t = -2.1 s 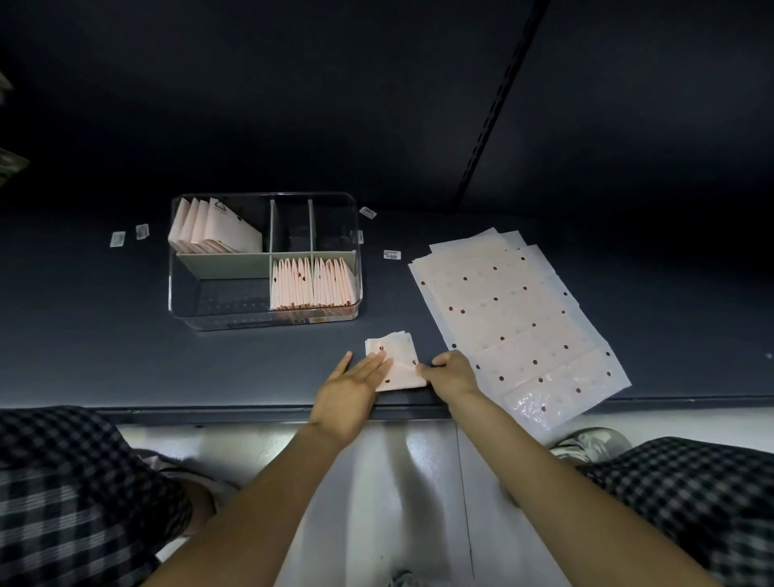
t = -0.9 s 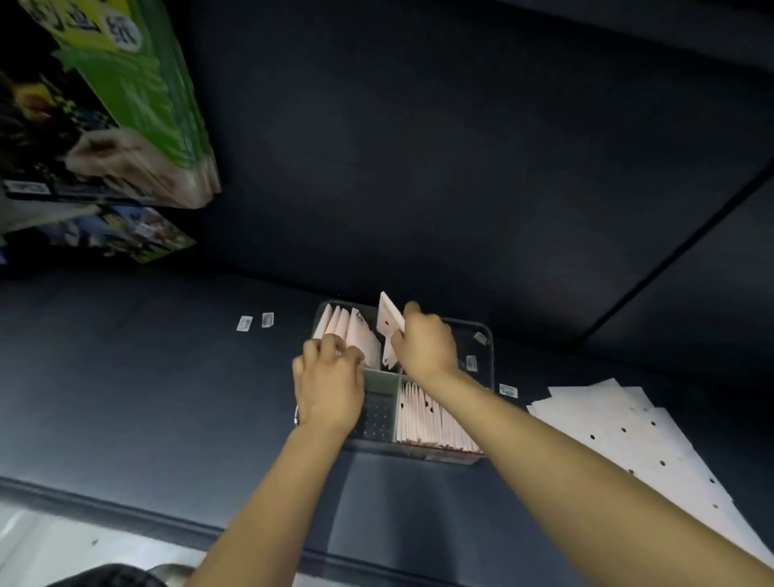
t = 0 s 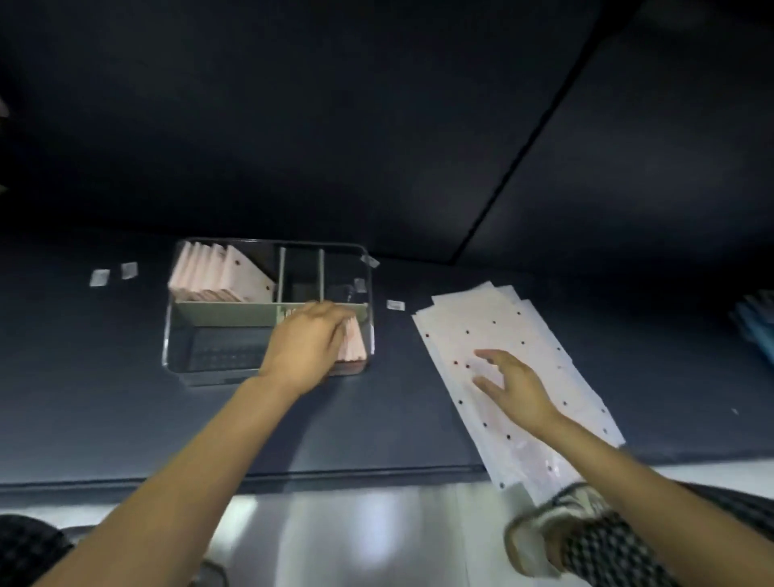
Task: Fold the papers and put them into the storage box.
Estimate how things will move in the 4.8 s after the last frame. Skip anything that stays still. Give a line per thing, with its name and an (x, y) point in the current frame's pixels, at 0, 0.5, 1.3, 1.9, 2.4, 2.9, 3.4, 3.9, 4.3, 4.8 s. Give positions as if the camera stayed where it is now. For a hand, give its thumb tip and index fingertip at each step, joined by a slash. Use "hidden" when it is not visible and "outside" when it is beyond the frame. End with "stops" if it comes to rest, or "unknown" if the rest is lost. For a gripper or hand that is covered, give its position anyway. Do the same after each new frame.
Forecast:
pale pink polka-dot bag: (514, 381) (521, 385) (469, 423) (449, 405) stops
left hand: (337, 324)/(349, 316) (403, 450)/(410, 409) (422, 447)/(436, 438) (402, 399)/(386, 370) (430, 477)/(428, 426) (435, 477)/(430, 420) (424, 443)/(424, 411) (404, 411)/(405, 400) (429, 414)/(416, 378) (454, 439)/(437, 386)
right hand: (474, 378)/(477, 352) (521, 438)/(517, 433) (526, 434)/(502, 418) (502, 409)/(490, 414) (497, 390)/(501, 420) (422, 464)/(431, 408) (492, 465)/(483, 434) (498, 424)/(496, 420) (494, 404)/(519, 422) (489, 400)/(506, 393)

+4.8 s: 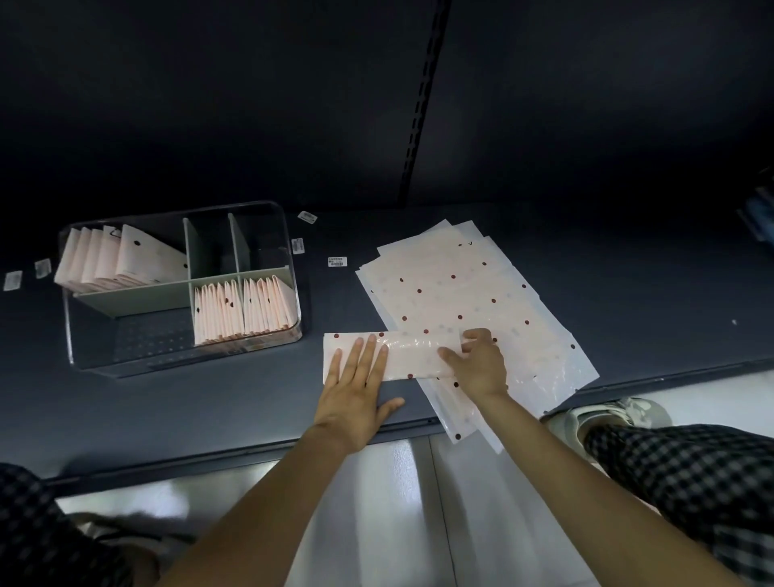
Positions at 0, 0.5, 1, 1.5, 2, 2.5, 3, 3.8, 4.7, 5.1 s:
pale pink polka-dot bag: (397, 355) (390, 364) (375, 393) (375, 365) (367, 370) (366, 370) (365, 369) (245, 276) (142, 252) (158, 256)
left hand: (401, 393)/(380, 341) (385, 441)/(388, 393) (335, 474)/(366, 423) (348, 393)/(345, 398) (351, 384)/(344, 404) (342, 404)/(368, 362) (356, 395)/(366, 359) (204, 278)/(215, 280) (128, 266)/(140, 260) (295, 324)/(301, 320)
right hand: (441, 348)/(462, 337) (420, 388)/(425, 383) (407, 472)/(404, 400) (391, 386)/(396, 399) (391, 367)/(393, 383) (389, 367)/(395, 383) (392, 377)/(403, 366) (243, 266)/(250, 280) (153, 286)/(152, 273) (443, 365)/(456, 321)

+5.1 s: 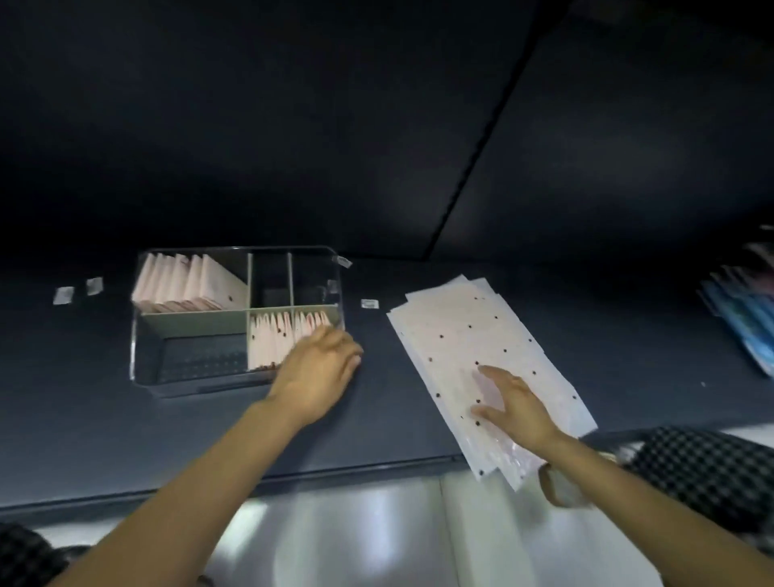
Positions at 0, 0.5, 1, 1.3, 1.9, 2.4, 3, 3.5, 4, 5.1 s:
pale pink polka-dot bag: (493, 373) (485, 380) (442, 410) (443, 386) (429, 380) (426, 380) (431, 375) (429, 402) stops
left hand: (353, 357)/(355, 354) (397, 457)/(407, 414) (421, 443)/(432, 441) (387, 414)/(406, 411) (425, 443)/(422, 399) (425, 451)/(411, 415) (409, 420)/(410, 386) (382, 403)/(385, 403) (440, 409)/(426, 376) (426, 430)/(414, 376)
right hand: (470, 406)/(480, 366) (493, 424)/(490, 421) (449, 435)/(435, 435) (512, 457)/(479, 406) (486, 372)/(488, 402) (463, 417)/(466, 399) (462, 414)/(460, 413) (483, 416)/(495, 417) (481, 398)/(492, 417) (460, 394)/(464, 374)

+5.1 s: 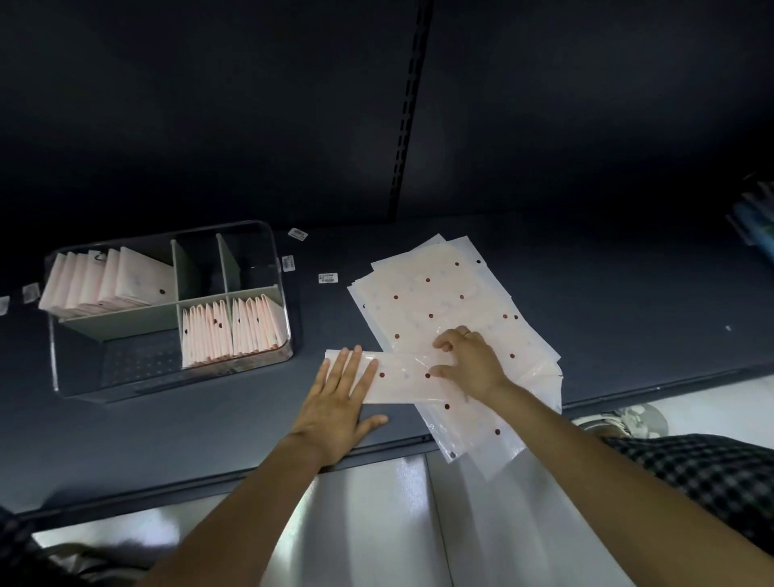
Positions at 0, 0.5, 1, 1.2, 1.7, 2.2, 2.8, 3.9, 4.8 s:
pale pink polka-dot bag: (397, 376) (387, 397) (359, 434) (358, 435) (345, 405) (347, 402) (348, 404) (224, 268) (151, 261)
left hand: (387, 411)/(373, 353) (382, 445)/(378, 392) (303, 500)/(343, 445) (315, 471)/(350, 430) (332, 456)/(322, 451) (327, 429)/(310, 440) (348, 447)/(336, 392) (150, 289)/(161, 286) (103, 296)/(120, 269)
right hand: (429, 367)/(436, 344) (424, 407)/(426, 393) (414, 435)/(401, 420) (385, 463)/(364, 434) (358, 423)/(368, 425) (360, 417)/(370, 418) (365, 423)/(380, 414) (210, 264)/(207, 271) (142, 291)/(157, 291)

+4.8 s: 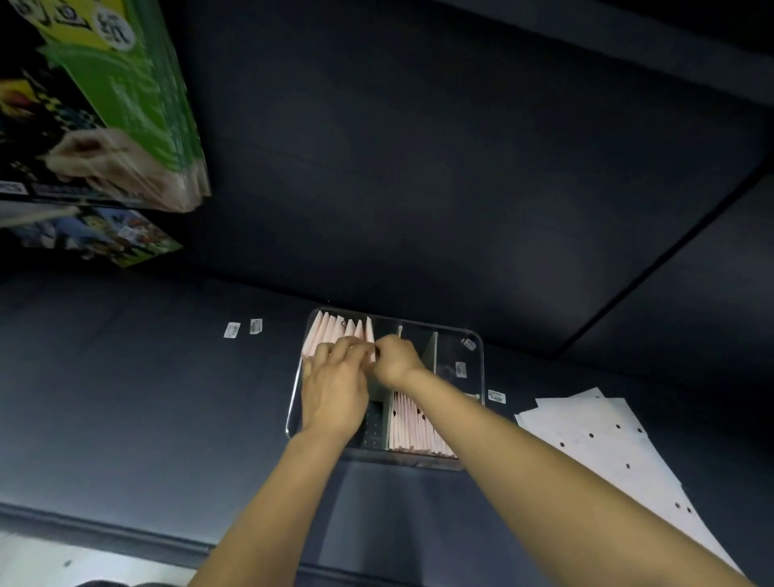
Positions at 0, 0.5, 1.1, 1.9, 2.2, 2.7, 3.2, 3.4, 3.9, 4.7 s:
pale pink polka-dot bag: (623, 470) (623, 470) (618, 516) (548, 522) (543, 521) (546, 522) (529, 505) (532, 500) (537, 521) (558, 543)
left hand: (355, 362)/(371, 342) (425, 389)/(437, 376) (510, 585)/(524, 545) (544, 564)/(574, 560) (524, 559)/(549, 555) (566, 468)/(575, 475) (582, 538)/(551, 542) (573, 530)/(549, 534) (589, 556)/(583, 529) (637, 511)/(625, 488)
right hand: (368, 363)/(372, 364) (563, 473)/(554, 451) outside (657, 575)/(651, 564) outside/(633, 575) (653, 554)/(619, 569) (625, 560)/(594, 544) (625, 557)/(608, 546) (616, 557)/(593, 556) (604, 548)/outside

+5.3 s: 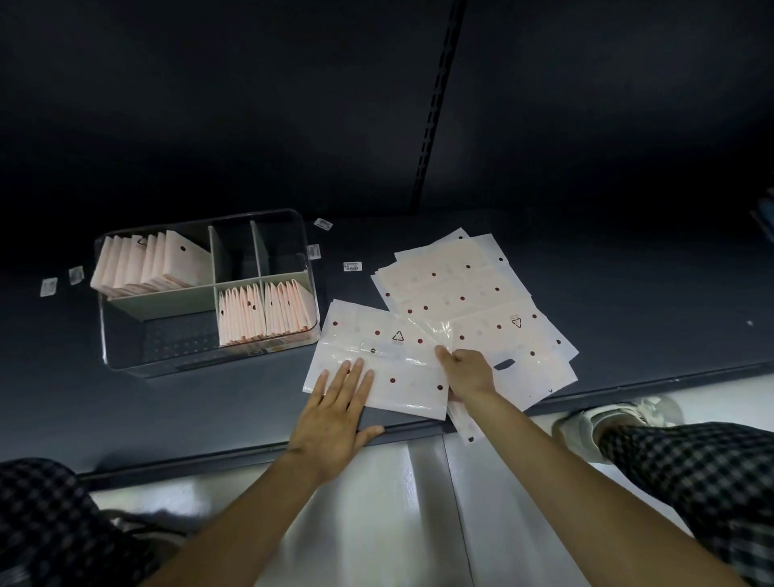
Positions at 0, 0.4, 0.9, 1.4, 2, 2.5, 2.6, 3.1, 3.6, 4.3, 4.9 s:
pale pink polka-dot bag: (381, 361) (382, 355) (396, 362) (394, 356) (387, 370) (383, 362) (382, 359) (381, 360) (351, 335) (206, 235) (187, 258)
left hand: (383, 420)/(368, 370) (382, 418)/(369, 363) (343, 383)/(347, 389) (352, 371)/(338, 357) (361, 418)/(382, 385) (371, 385)/(372, 375) (366, 378)/(357, 361) (369, 408)/(368, 380) (343, 326)/(347, 317) (170, 277)/(183, 267) (174, 279)/(178, 267)
right hand: (439, 344)/(453, 370) (427, 422)/(422, 401) (448, 385)/(453, 377) (447, 345)/(467, 362) (432, 409)/(438, 416) (397, 381)/(402, 387) (397, 372)/(407, 382) (391, 369)/(403, 374) (353, 335)/(353, 324) (214, 222)/(221, 222) (187, 247)/(193, 265)

